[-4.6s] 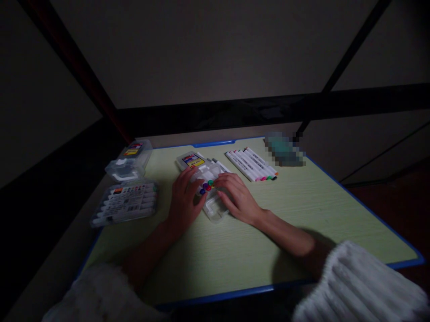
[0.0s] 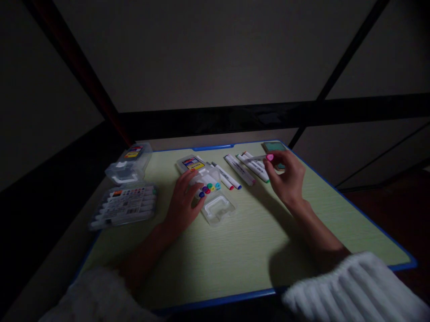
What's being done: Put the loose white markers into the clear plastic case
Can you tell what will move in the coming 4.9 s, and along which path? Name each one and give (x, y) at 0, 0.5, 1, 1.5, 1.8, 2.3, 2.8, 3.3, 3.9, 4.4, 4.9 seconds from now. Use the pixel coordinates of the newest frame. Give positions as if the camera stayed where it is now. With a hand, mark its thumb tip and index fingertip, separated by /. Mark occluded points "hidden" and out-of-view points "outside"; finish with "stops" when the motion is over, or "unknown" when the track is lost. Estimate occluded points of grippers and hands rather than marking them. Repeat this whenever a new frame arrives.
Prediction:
white marker with bright pink cap: (257, 158) (254, 163) (257, 174) (257, 182) (251, 182) (242, 183) (226, 189) (223, 188) (220, 187) (218, 185) (216, 185)
right hand: (267, 160)/(266, 157) (261, 169)/(262, 163) (259, 178)/(256, 173) (272, 184)/(277, 177) (267, 186)/(272, 179) (251, 192)/(251, 186) (233, 202)/(224, 192) (230, 201)/(221, 191) (227, 201)/(219, 191) (226, 201)/(217, 190) (224, 200)/(215, 187)

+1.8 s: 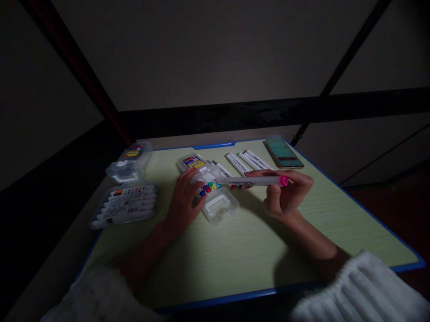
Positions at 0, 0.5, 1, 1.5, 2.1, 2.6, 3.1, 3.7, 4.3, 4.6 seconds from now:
white marker with bright pink cap: (251, 181) (242, 182) (226, 188) (223, 187) (220, 186) (218, 184) (217, 184) stops
right hand: (269, 185)/(274, 178) (252, 191)/(251, 185) (233, 201)/(224, 191) (230, 200)/(221, 190) (227, 200)/(219, 190) (227, 200)/(217, 189) (224, 199)/(215, 186) (223, 198)/(213, 184) (226, 196)/(217, 184) (227, 196)/(216, 188)

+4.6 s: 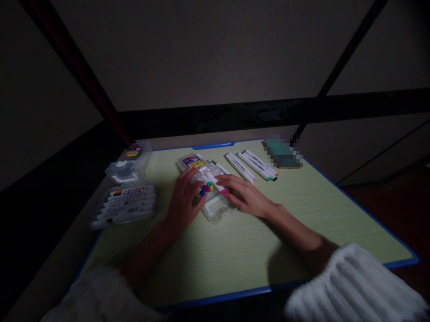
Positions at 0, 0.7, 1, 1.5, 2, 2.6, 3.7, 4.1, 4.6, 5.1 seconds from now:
white marker with bright pink cap: (214, 181) (213, 179) (211, 178) (210, 175) stops
right hand: (226, 195)/(215, 187) (223, 194)/(216, 185) (224, 192)/(216, 182) stops

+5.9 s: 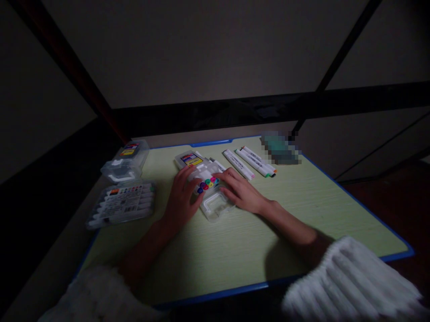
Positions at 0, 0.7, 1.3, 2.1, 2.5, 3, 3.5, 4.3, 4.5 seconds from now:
right hand: (222, 189)/(212, 177) (222, 189)/(212, 179) (223, 188)/(213, 181) (242, 170)/(238, 171) (244, 173)/(240, 172) (244, 174)/(241, 173) stops

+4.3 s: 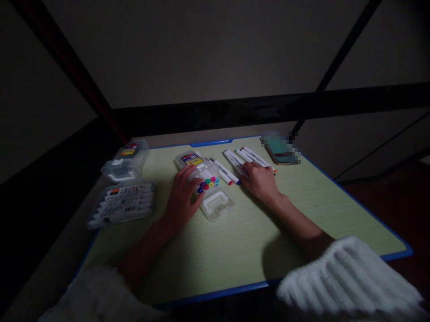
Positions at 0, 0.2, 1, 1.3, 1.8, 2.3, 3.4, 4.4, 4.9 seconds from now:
white marker with white cap: (234, 164) (234, 164) (234, 164) (233, 164) (233, 164) (236, 161) (253, 174) (241, 174) (237, 176)
right hand: (244, 175)/(244, 171) (245, 176)/(244, 171) (244, 174)/(242, 167) (243, 172)/(241, 166) (241, 171)/(236, 166) (242, 166)/(237, 161) (266, 178)/(264, 167) (254, 185)/(253, 176) (246, 186)/(245, 178)

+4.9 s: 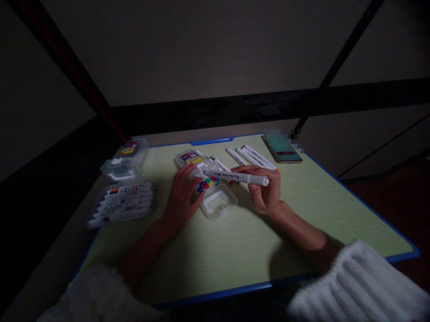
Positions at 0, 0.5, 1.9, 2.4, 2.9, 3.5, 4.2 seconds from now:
white marker with white cap: (236, 177) (231, 178) (219, 182) (218, 182) (217, 181) stops
right hand: (247, 186)/(246, 177) (242, 189)/(236, 181) (227, 193)/(218, 185) (226, 194)/(216, 184) (225, 193)/(215, 183) (225, 193)/(214, 181) (225, 196)/(217, 183)

